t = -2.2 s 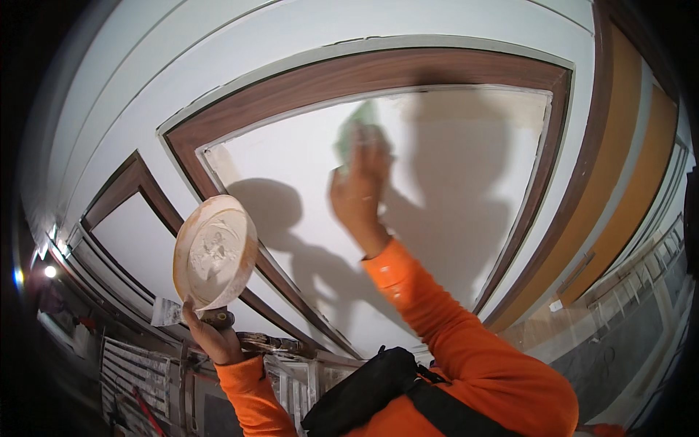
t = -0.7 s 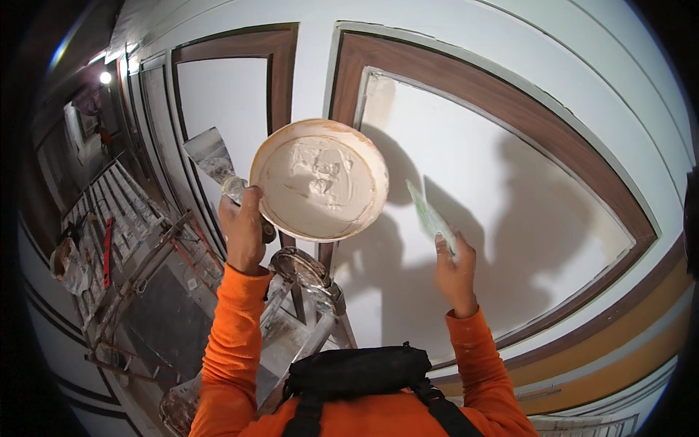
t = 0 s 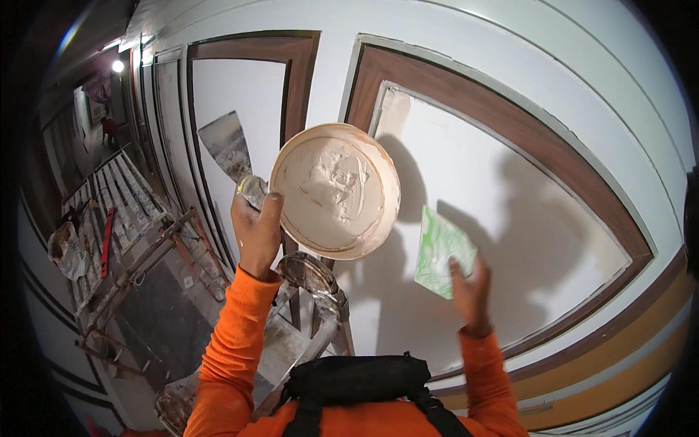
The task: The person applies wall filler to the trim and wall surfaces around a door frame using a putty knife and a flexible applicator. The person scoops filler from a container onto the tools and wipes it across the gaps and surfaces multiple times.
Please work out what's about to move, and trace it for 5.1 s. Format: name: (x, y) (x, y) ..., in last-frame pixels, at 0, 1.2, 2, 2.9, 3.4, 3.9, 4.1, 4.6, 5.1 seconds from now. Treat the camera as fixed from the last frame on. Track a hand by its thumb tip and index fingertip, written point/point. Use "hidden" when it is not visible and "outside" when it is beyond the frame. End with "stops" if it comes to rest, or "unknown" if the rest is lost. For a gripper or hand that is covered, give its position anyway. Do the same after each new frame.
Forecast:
round shallow filler container: (334, 191) (343, 203) (340, 197) (337, 198) (347, 191) (349, 194) (321, 192) (260, 203) (257, 208)
green flexible applicator sheet: (443, 253) (424, 225) (411, 231) (369, 210) (398, 236) (405, 236) (441, 242) (580, 251) (573, 232)
metal putty knife: (244, 175) (267, 180) (252, 181) (267, 178) (308, 171) (278, 184) (227, 197) (211, 223) (202, 240)
left hand: (273, 192)/(267, 186) (304, 198)/(288, 179) (291, 191)/(277, 189) (299, 191)/(290, 181) (335, 194)/(309, 180) (315, 192)/(299, 180) (255, 195)/(259, 190) (226, 227)/(220, 219) (214, 227)/(221, 221)
right hand: (458, 264)/(459, 246) (419, 200)/(416, 187) (420, 206)/(414, 194) (390, 223)/(373, 205) (406, 220)/(394, 210) (426, 215)/(406, 208) (472, 235)/(462, 222) (567, 272)/(567, 249) (557, 247)/(559, 221)

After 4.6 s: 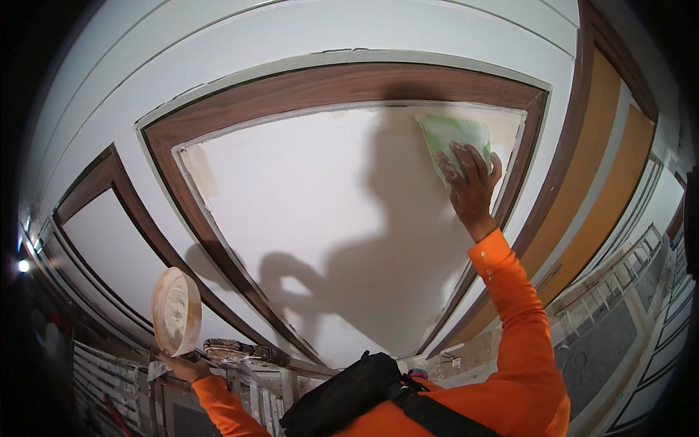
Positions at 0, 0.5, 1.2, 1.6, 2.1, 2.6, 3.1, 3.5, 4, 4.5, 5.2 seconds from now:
round shallow filler container: (176, 311) (179, 316) (182, 314) (186, 312) (187, 312) stops
green flexible applicator sheet: (455, 146) (438, 133) (455, 130) (341, 141) (455, 133) (292, 158) (408, 135) (405, 138) (434, 130) (315, 163) (425, 133)
metal putty knife: (155, 358) (165, 372) (165, 368) (165, 366) (166, 365) stops
left hand: (169, 350)/(162, 346) (163, 356)/(165, 347) (162, 351)/(171, 343) (168, 348)/(175, 342) (168, 348)/(176, 343) (170, 346)/(181, 343) stops
right hand: (458, 174)/(439, 156) (434, 158)/(414, 135) (436, 152)/(459, 129) (324, 173)/(349, 133) (440, 157)/(462, 130) (304, 194)/(307, 156) (399, 167)/(382, 143) (389, 167)/(374, 139) (414, 155)/(440, 127) (310, 198)/(308, 156) (412, 159)/(398, 135)

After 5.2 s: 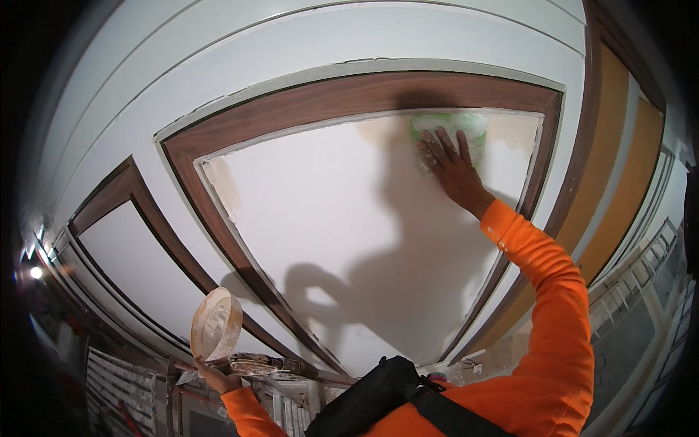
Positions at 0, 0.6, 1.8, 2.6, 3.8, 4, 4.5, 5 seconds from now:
green flexible applicator sheet: (448, 141) (487, 137) (409, 144) (473, 141) (383, 152) (382, 148) (396, 210) (367, 146)
right hand: (435, 167)/(421, 144) (471, 159)/(495, 132) (400, 175)/(382, 151) (456, 159)/(482, 133) (372, 184)/(354, 165) (373, 178)/(352, 159) (384, 233)/(371, 204) (344, 168)/(379, 131)

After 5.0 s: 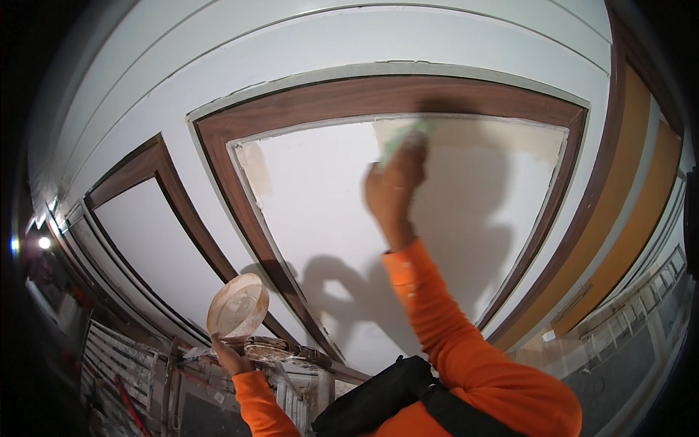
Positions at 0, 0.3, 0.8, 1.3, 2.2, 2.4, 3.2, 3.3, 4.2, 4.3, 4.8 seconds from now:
round shallow filler container: (238, 307) (230, 310) (207, 285) (202, 272) (152, 387) (161, 395) (175, 367) (173, 364) (182, 387) (167, 385) (166, 383)
green flexible applicator sheet: (403, 144) (251, 200) (290, 263) (281, 247) (297, 419) (296, 423) (296, 432) stops
metal putty knife: (204, 352) (202, 357) (169, 338) (128, 284) (111, 436) outside (109, 282) (169, 313) (191, 383) (200, 390) (141, 379)
left hand: (214, 334)/(220, 330) (205, 337)/(212, 330) (180, 326)/(183, 324) (155, 286)/(154, 289) (115, 419)/(128, 417) (128, 427)/(141, 426) (131, 394)/(128, 388) (131, 393)/(137, 386) (132, 397)/(123, 376) (123, 397)/(109, 374) (123, 396)/(109, 374)
right hand: (377, 164)/(415, 131) (263, 225)/(257, 189) (293, 242)/(288, 237) (290, 213)/(279, 209) (283, 409)/(269, 384) (286, 408)/(271, 373) (84, 286)/(101, 282) (161, 324)/(156, 295) (225, 372)/(218, 374) (228, 373)/(226, 370) (159, 368)/(159, 362)

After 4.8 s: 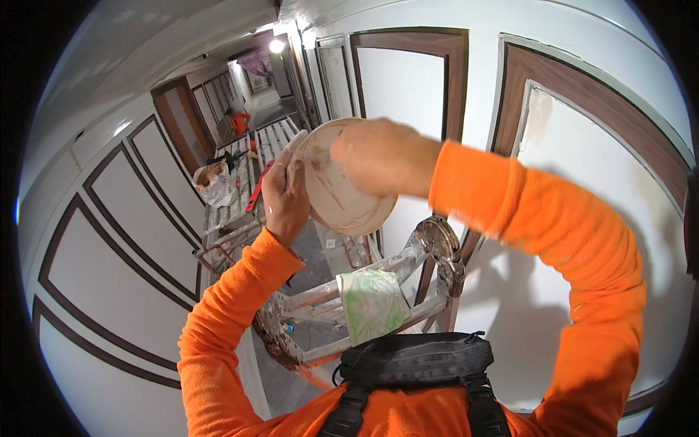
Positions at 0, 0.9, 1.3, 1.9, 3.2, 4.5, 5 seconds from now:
round shallow filler container: (345, 179) (340, 165) (334, 164) (341, 178) (326, 164) (319, 156) (299, 153)
metal putty knife: (333, 156) (358, 194) (352, 188) (365, 169) (378, 158) (403, 197) (355, 212)
left hand: (298, 154)/(303, 136) (291, 150)/(289, 128) (290, 149)/(288, 125) (295, 158)/(300, 138) (284, 143)/(286, 123) (256, 140)/(260, 128) (236, 141)/(235, 124)
right hand: (360, 163)/(362, 162) (387, 216)/(383, 208) (376, 204)/(374, 196) (393, 190)/(389, 184) (389, 169)/(384, 163) (395, 192)/(395, 198) (351, 213)/(350, 212)

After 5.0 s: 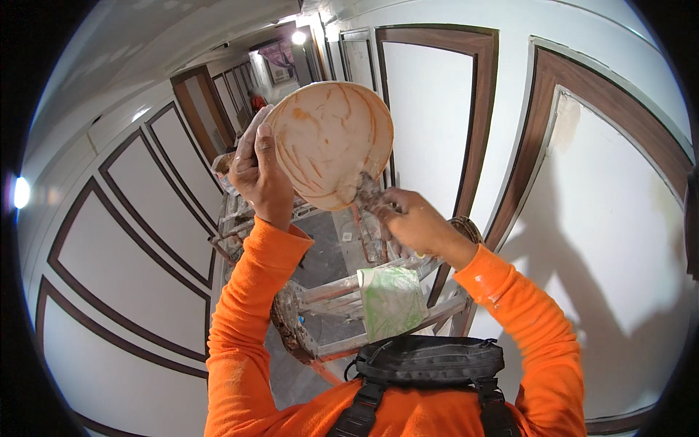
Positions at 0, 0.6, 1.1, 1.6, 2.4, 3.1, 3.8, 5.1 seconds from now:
round shallow filler container: (329, 144) (338, 137) (341, 146) (348, 155) (327, 148) (333, 137) (308, 193) hidden
green flexible applicator sheet: (391, 303) (391, 303) (391, 303) (391, 303) (391, 303) (391, 303) (391, 303) (564, 281)
metal putty knife: (382, 208) (400, 207) (395, 171) (418, 161) (406, 153) (387, 228) (421, 286) (587, 281)
left hand: (264, 129)/(263, 112) (273, 131)/(268, 111) (284, 137)/(277, 116) (294, 131)/(293, 114) (264, 128)/(264, 111) (267, 117)/(265, 105) (269, 199)/(280, 199) (456, 208)/(453, 208)
right hand: (378, 209)/(376, 208) (392, 196)/(386, 208) (386, 160)/(383, 171) (425, 171)/(422, 161) (416, 166)/(418, 160) (396, 223)/(382, 231) (410, 301)/(420, 286) (568, 299)/(573, 291)

